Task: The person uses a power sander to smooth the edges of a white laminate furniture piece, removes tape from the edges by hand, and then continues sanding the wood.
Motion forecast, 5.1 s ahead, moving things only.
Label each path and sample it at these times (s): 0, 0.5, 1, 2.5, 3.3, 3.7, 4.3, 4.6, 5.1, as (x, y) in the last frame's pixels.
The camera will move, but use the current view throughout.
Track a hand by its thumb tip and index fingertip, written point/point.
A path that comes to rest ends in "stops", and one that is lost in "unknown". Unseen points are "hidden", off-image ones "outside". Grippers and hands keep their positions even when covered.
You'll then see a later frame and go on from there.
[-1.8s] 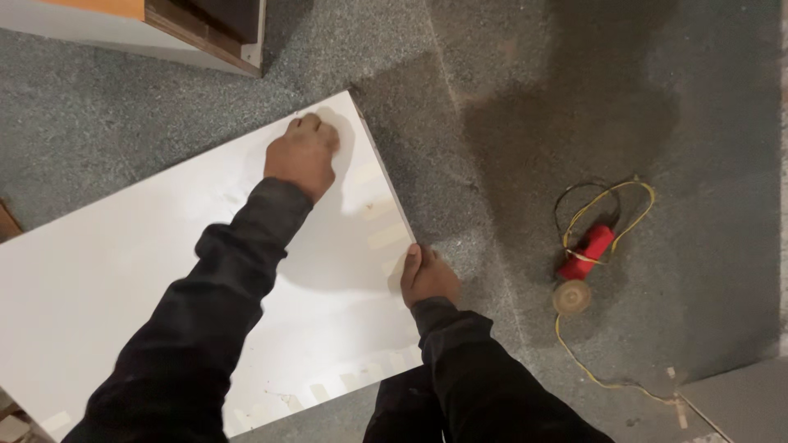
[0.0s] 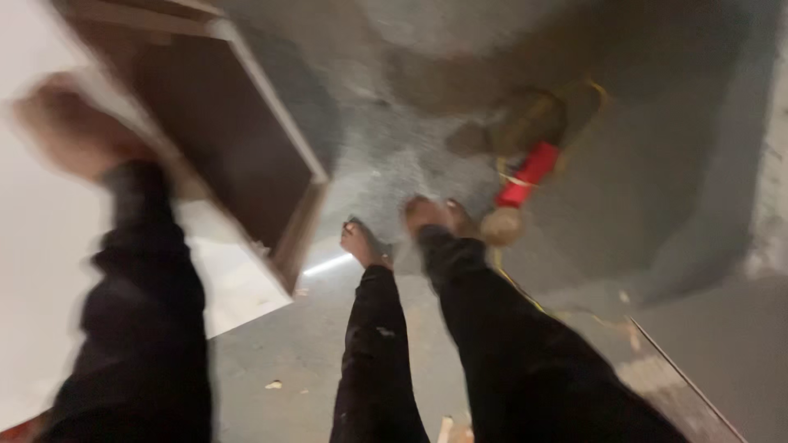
red angle grinder with sanding disc: (521, 185) (529, 182) hidden (339, 64) stops
bunch of masking tape strips: hidden hidden hidden (214, 259) (239, 248) (157, 320) (189, 358) (198, 188) (90, 77)
right hand: (398, 198)/(402, 197) (512, 200)/(510, 194) unknown

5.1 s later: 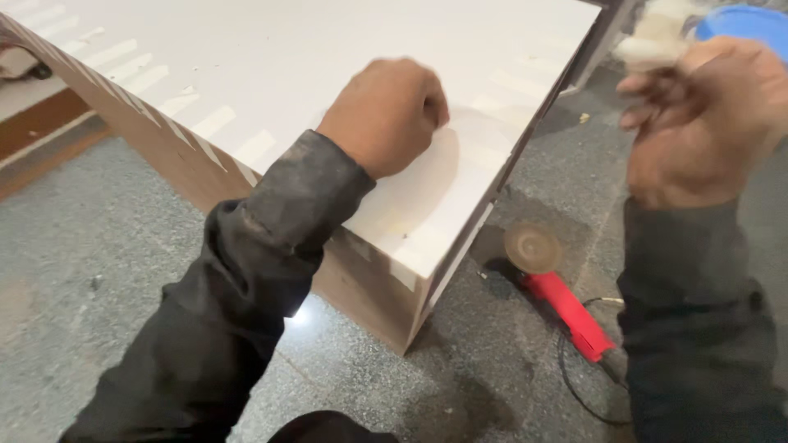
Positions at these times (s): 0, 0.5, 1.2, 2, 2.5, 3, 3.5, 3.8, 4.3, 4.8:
bunch of masking tape strips: (655, 39) (532, 119) (431, 156) (502, 215) (480, 206) (479, 217) (488, 233) (436, 249) (511, 226) (498, 227)
left hand: (431, 111)/(436, 115) (392, 142)/(390, 140) (433, 142)/(433, 146) (343, 185)/(346, 183) (312, 184)/(316, 192) (312, 254)/(305, 285) (332, 335)/(322, 340) (413, 308)/(371, 309) (399, 271)/(368, 227) (391, 269)/(362, 249)
right hand: (702, 60)/(680, 47) (577, 91)/(557, 99) (452, 159)/(443, 136) (535, 182)/(519, 203) (500, 186)/(487, 190) (477, 177)/(492, 194) (520, 190)/(488, 225) (469, 270)/(446, 241) (542, 172)/(538, 201) (501, 175)/(533, 190)

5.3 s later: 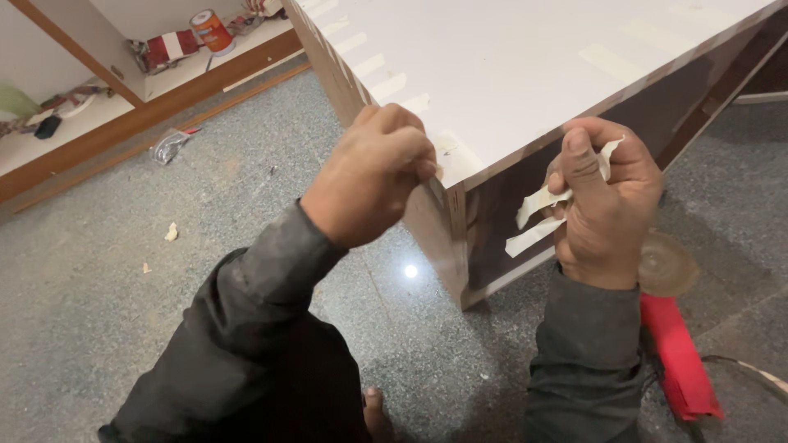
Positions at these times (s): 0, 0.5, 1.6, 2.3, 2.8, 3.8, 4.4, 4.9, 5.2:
bunch of masking tape strips: (550, 201) (542, 204) (603, 190) (615, 218) (611, 209) (607, 213) (568, 211) (506, 260) (517, 264)
left hand: (430, 164)/(425, 170) (426, 157)/(428, 169) (460, 145)/(462, 128) (476, 177)/(449, 107) (480, 173)/(443, 128) (429, 129)/(424, 135) (430, 122)/(430, 139) (524, 192)/(530, 197) (450, 146)/(449, 134)
right hand: (578, 134)/(573, 131) (558, 143)/(557, 147) (660, 149)/(631, 161) (685, 141)/(656, 194) (673, 129)/(652, 177) (655, 140)/(647, 185) (549, 161)/(565, 161) (495, 174)/(479, 220) (485, 207)/(484, 226)

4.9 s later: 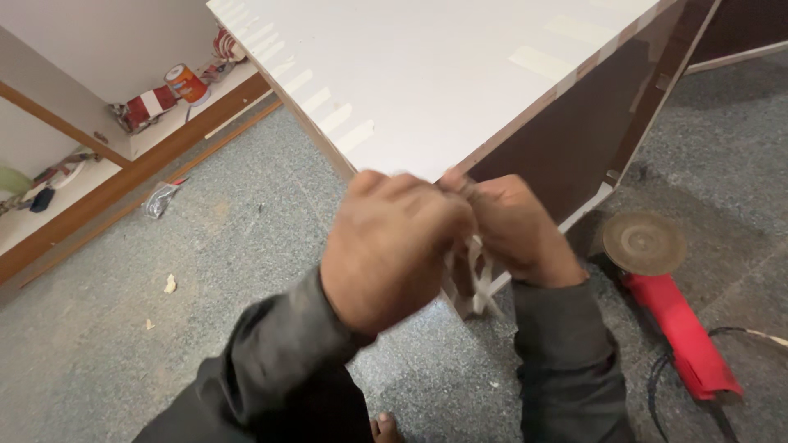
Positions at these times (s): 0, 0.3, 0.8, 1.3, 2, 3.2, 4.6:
bunch of masking tape strips: (478, 268) (493, 269) (662, 161) (619, 144) (540, 159) (648, 119) (671, 126)
left hand: (469, 204)/(474, 208) (393, 169)/(391, 158) (494, 36)/(523, 19) (455, 65)/(487, 51) (509, 98)/(501, 104) (489, 35)/(492, 41) outside
right hand: (451, 186)/(447, 232) (451, 218)/(456, 236) (695, 112)/(670, 74) (661, 62)/(617, 89) (520, 83)/(507, 136) (678, 43)/(652, 49) (688, 86)/(683, 65)

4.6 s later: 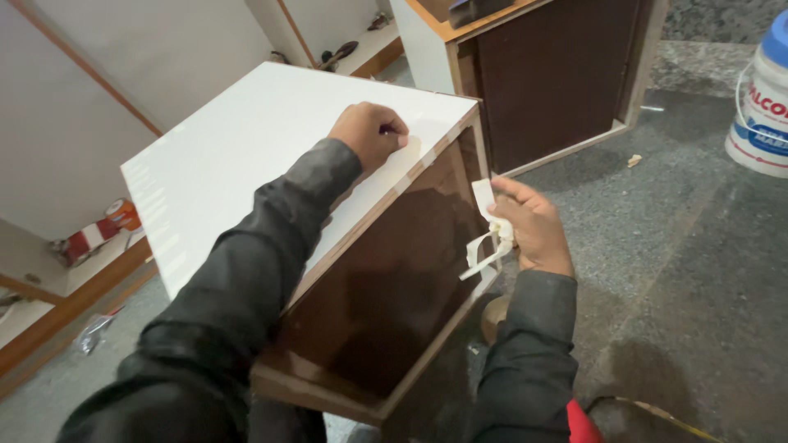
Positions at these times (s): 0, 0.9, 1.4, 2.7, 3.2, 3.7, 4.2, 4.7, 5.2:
bunch of masking tape strips: (492, 234) (484, 220) (482, 221) (487, 223) (486, 222) (460, 216) (523, 216) (424, 212) (486, 223)
left hand: (400, 136)/(398, 133) (391, 151)/(392, 153) (393, 151)/(391, 151) (393, 152)/(393, 151) (395, 138)/(395, 144) (431, 140)/(428, 145) (370, 134)/(374, 129) (365, 170)/(373, 139) (377, 167)/(384, 142)
right hand: (494, 204)/(488, 188) (508, 168)/(494, 192) (503, 169)/(493, 193) (512, 171)/(502, 196) (508, 168)/(500, 195) (475, 163)/(460, 178) (524, 177)/(520, 179) (429, 169)/(436, 159) (518, 186)/(498, 203)

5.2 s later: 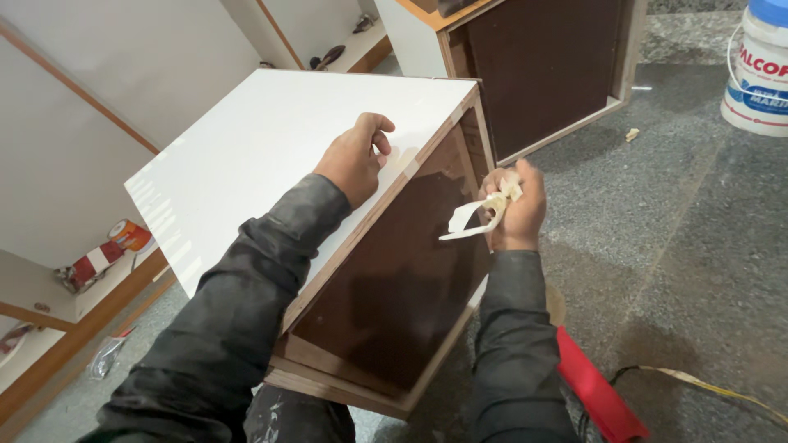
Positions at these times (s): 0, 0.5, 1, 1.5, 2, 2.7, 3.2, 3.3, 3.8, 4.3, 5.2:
bunch of masking tape strips: (492, 204) (490, 204) (479, 208) (418, 208) (502, 186) (502, 181) (509, 180) (510, 181) (470, 196) hidden hidden
left hand: (381, 157)/(386, 132) (376, 153)/(379, 154) (380, 146)/(379, 150) (403, 139)/(405, 138) (390, 161)/(398, 140) (380, 155)/(390, 138) (386, 158)/(384, 155) (389, 159)/(386, 154) (412, 150)/(413, 159) (364, 328)/(349, 347) outside
right hand: (522, 164)/(503, 183) (501, 162)/(505, 172) (484, 170)/(498, 170) (409, 167)/(419, 155) (523, 150)/(527, 130) (538, 147)/(524, 152) (550, 146)/(535, 151) (549, 146)/(535, 151) (503, 169)/(497, 157) (408, 216)/(412, 206) (449, 136)/(447, 131)

